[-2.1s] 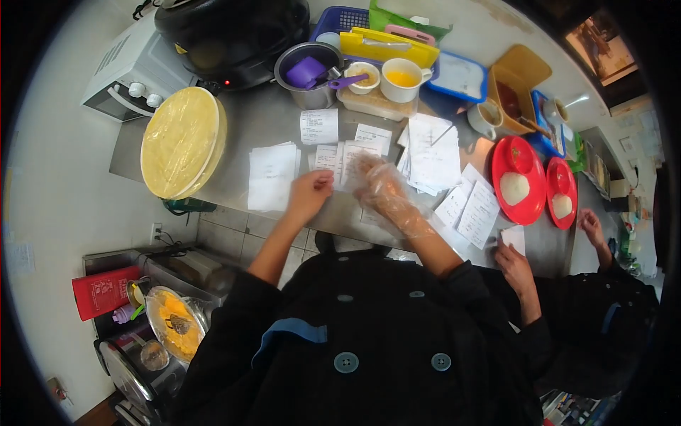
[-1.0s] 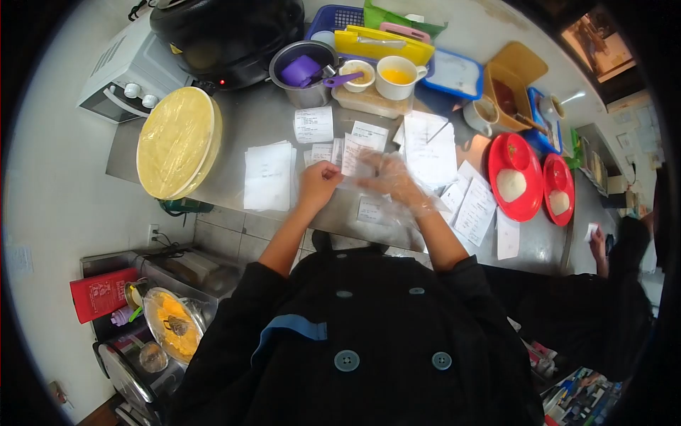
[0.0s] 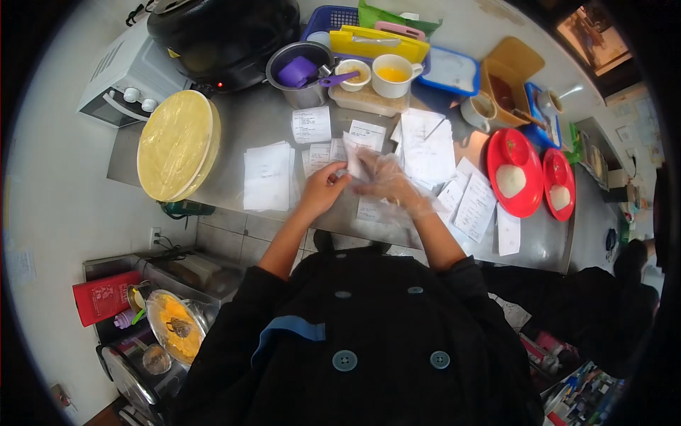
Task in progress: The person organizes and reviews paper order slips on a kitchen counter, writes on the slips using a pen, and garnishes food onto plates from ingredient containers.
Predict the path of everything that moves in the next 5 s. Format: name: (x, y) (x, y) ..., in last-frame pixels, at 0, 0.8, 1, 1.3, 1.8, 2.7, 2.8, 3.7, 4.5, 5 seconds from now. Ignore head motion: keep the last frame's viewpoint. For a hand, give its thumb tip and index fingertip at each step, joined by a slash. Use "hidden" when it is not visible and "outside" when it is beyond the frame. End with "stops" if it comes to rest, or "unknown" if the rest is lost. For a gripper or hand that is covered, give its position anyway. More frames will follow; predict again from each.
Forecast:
left hand: (345, 179)/(344, 173) (336, 174)/(331, 169) (341, 175)/(337, 169) (348, 174)/(340, 171) (339, 179)/(333, 175) (339, 177)/(338, 170) (336, 174)/(335, 166) (333, 180)/(327, 162) (313, 175)/(308, 161) (330, 169)/(328, 175)
right hand: (364, 169)/(361, 151) (366, 169)/(362, 151) (371, 168)/(363, 152) (361, 182)/(362, 153) (364, 165)/(361, 150) (358, 184)/(361, 155) (359, 180)/(358, 150) (357, 183)/(349, 155) (367, 168)/(360, 147) (366, 170)/(363, 148)

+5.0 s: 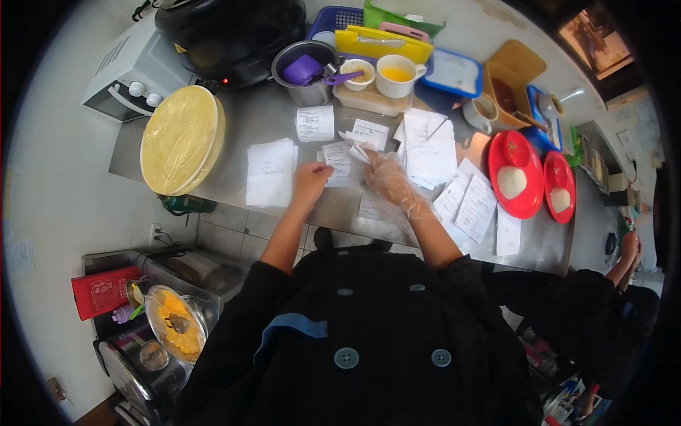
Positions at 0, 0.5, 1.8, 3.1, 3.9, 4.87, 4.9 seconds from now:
stack of printed receipts: (356, 150) (356, 150) hidden (326, 159) stops
single printed receipt: (336, 159) (331, 155) (395, 151) (405, 178) (428, 160) (454, 161) (455, 162)
white order slip with three handwritten lines: (477, 209) (477, 209) (477, 208) (445, 183) (474, 183) (447, 190) (447, 190)
left hand: (333, 167)/(331, 172) (326, 163)/(326, 170) (387, 173)/(381, 136) (420, 157)/(420, 146) (416, 142)/(422, 125) (437, 149)/(439, 134) (438, 149)/(440, 133)
right hand: (369, 168)/(366, 146) (363, 173)/(364, 152) (481, 225)/(494, 230) (445, 244)/(445, 228) (500, 197)/(497, 196) (475, 199)/(472, 197) (474, 199)/(471, 198)

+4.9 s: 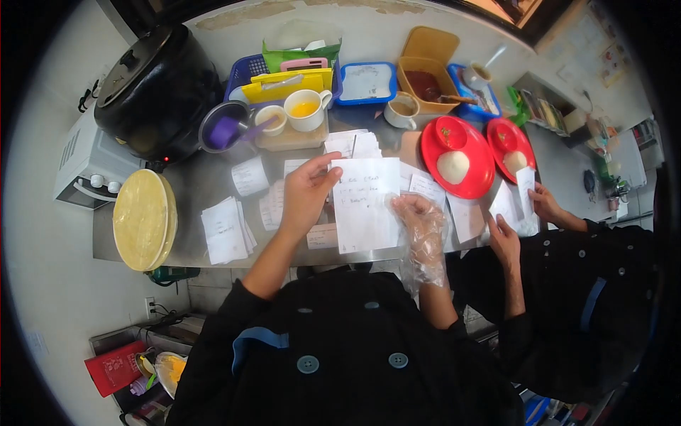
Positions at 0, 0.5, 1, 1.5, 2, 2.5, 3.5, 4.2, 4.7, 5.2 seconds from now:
single printed receipt: (365, 175) (378, 171) (458, 186) hidden hidden hidden hidden hidden hidden hidden
white order slip with three handwritten lines: (366, 203) (432, 203) (458, 217) (479, 200) (479, 201) (483, 213) (511, 225) (508, 222) (516, 213) (425, 231)
left hand: (340, 171)/(340, 154) (360, 152)/(365, 140) (469, 168)/(470, 167) (501, 163)/(500, 157) (502, 166)/(500, 153) (507, 176)/(507, 168) (522, 111)/(516, 111) (527, 117)/(523, 119) (563, 171)/(561, 170) (452, 184)/(456, 157)
right hand: (395, 203)/(395, 202) (464, 211)/(462, 209) (495, 226)/(490, 226) (511, 207)/(506, 206) (512, 210)/(508, 209) (513, 225)/(511, 225) (534, 218)/(533, 219) (531, 219)/(531, 217) (551, 203)/(547, 199) (452, 221)/(453, 216)

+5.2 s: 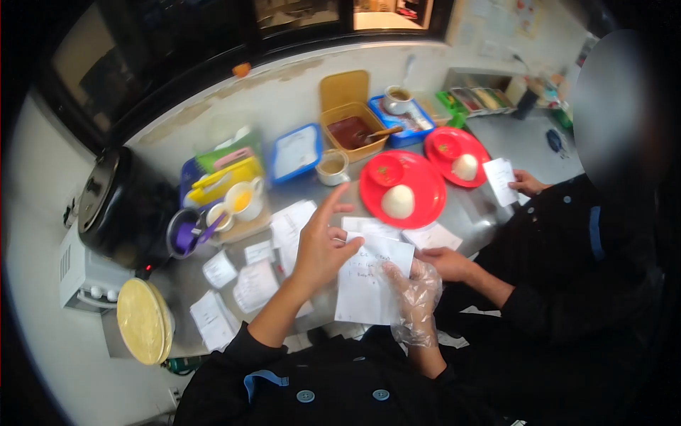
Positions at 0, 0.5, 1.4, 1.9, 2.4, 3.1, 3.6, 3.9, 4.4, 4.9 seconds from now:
red pen: hidden hidden (304, 285) (342, 270) (396, 301) (408, 267) (403, 264) (398, 256) (391, 267) (402, 275)
white order slip with three handwritten lines: (372, 280) (304, 299) (375, 261) hidden hidden hidden hidden hidden hidden hidden
white order slip with handwritten list: (501, 181) (501, 181) (501, 181) (501, 181) (360, 239) (364, 262) (371, 257) (371, 261) (377, 255) (376, 260)
left hand: (363, 240)/(358, 213) (265, 288)/(268, 285) (287, 277)/(287, 270) (310, 265)/(311, 259) (346, 239)/(352, 239) (356, 273)/(356, 254) (361, 277)/(357, 248) stops
right hand: (386, 267)/(389, 261) (295, 287)/(295, 284) (323, 291)/(325, 288) (355, 291)/(357, 285) (373, 294)/(372, 286) (394, 260)/(394, 254) (388, 257)/(387, 258) (383, 252)/(384, 253) (375, 265)/(376, 266) (384, 271)/(385, 271)

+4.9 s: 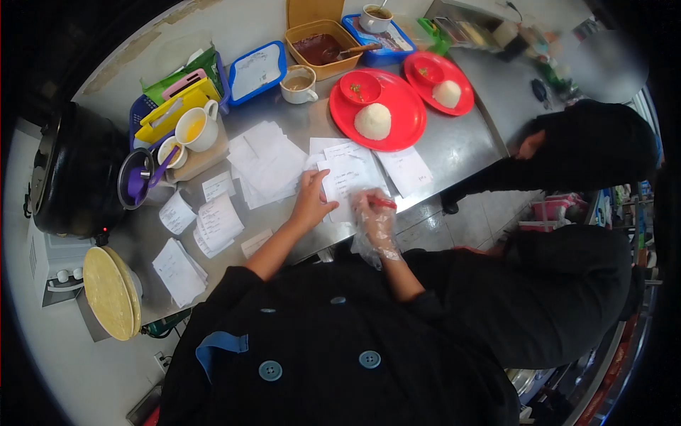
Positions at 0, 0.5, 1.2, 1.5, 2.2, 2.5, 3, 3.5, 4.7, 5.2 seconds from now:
red pen: (381, 202) (411, 198) (417, 211) (392, 225) (373, 198) (363, 189) (361, 189) (414, 160) (419, 164) (322, 187)
white order slip with three handwritten lines: hidden hidden (365, 188) (368, 166) (324, 132) (330, 142) (324, 144) (165, 248) (180, 272) (180, 272)
pale pinkish order slip: (405, 170) (405, 170) (405, 170) (405, 170) (405, 170) (405, 170) (405, 170) (397, 169) (402, 171) (192, 258)
left hand: (335, 207)/(329, 172) (334, 206)/(334, 176) (358, 184)/(355, 174) (339, 161)/(343, 157) (314, 140)/(311, 118) (302, 142)/(312, 128) (298, 149)/(308, 135) (151, 254)/(147, 248) (334, 171)/(334, 163) (162, 256)/(161, 250)
right hand: (360, 197)/(360, 198) (401, 197)/(410, 181) (408, 202)/(412, 196) (372, 211)/(376, 197) (353, 185)/(355, 170) (342, 178)/(349, 157) (346, 172)/(348, 162) (401, 167)/(419, 155) (407, 167)/(390, 164) (299, 207)/(301, 193)

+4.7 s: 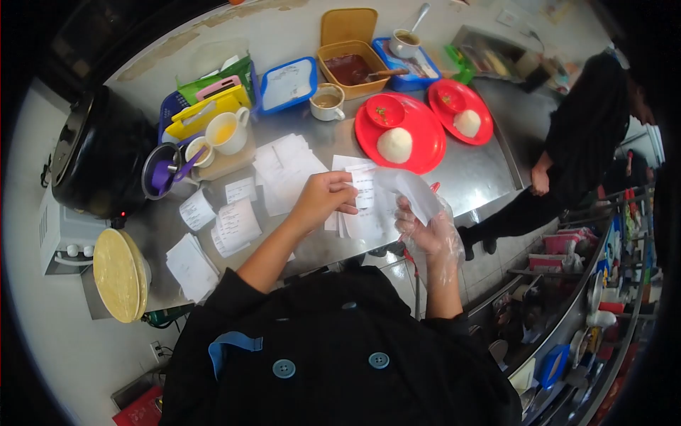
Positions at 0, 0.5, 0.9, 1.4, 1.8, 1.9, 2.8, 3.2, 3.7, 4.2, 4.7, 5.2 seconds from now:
red pen: (434, 190) (353, 199) (368, 192) (389, 191) (400, 189) (399, 185) (363, 171) (341, 155) (351, 163) stops
pale pinkish order slip: (417, 195) (208, 254) (162, 273) (192, 263) (188, 262) (185, 268) stops
left hand: (354, 189)/(355, 181) (179, 248)/(179, 242) (154, 270)/(155, 261) (180, 256)/(157, 264) (197, 252)/(160, 252) (219, 214)/(207, 201) (206, 244)/(203, 240) (215, 238)/(212, 231) (231, 245)/(227, 233) (231, 247)/(227, 233) (231, 237)/(231, 235) (218, 232)/(232, 238)
right hand: (423, 192)/(407, 187) (318, 219)/(321, 206) (337, 207)/(339, 198) (363, 203)/(365, 195) (381, 199)/(381, 193) (386, 197)/(386, 190) (364, 180)/(363, 173) (343, 160)/(343, 156) (248, 242)/(242, 230) (252, 243)/(245, 218) (259, 228)/(251, 211) (271, 202)/(262, 189)

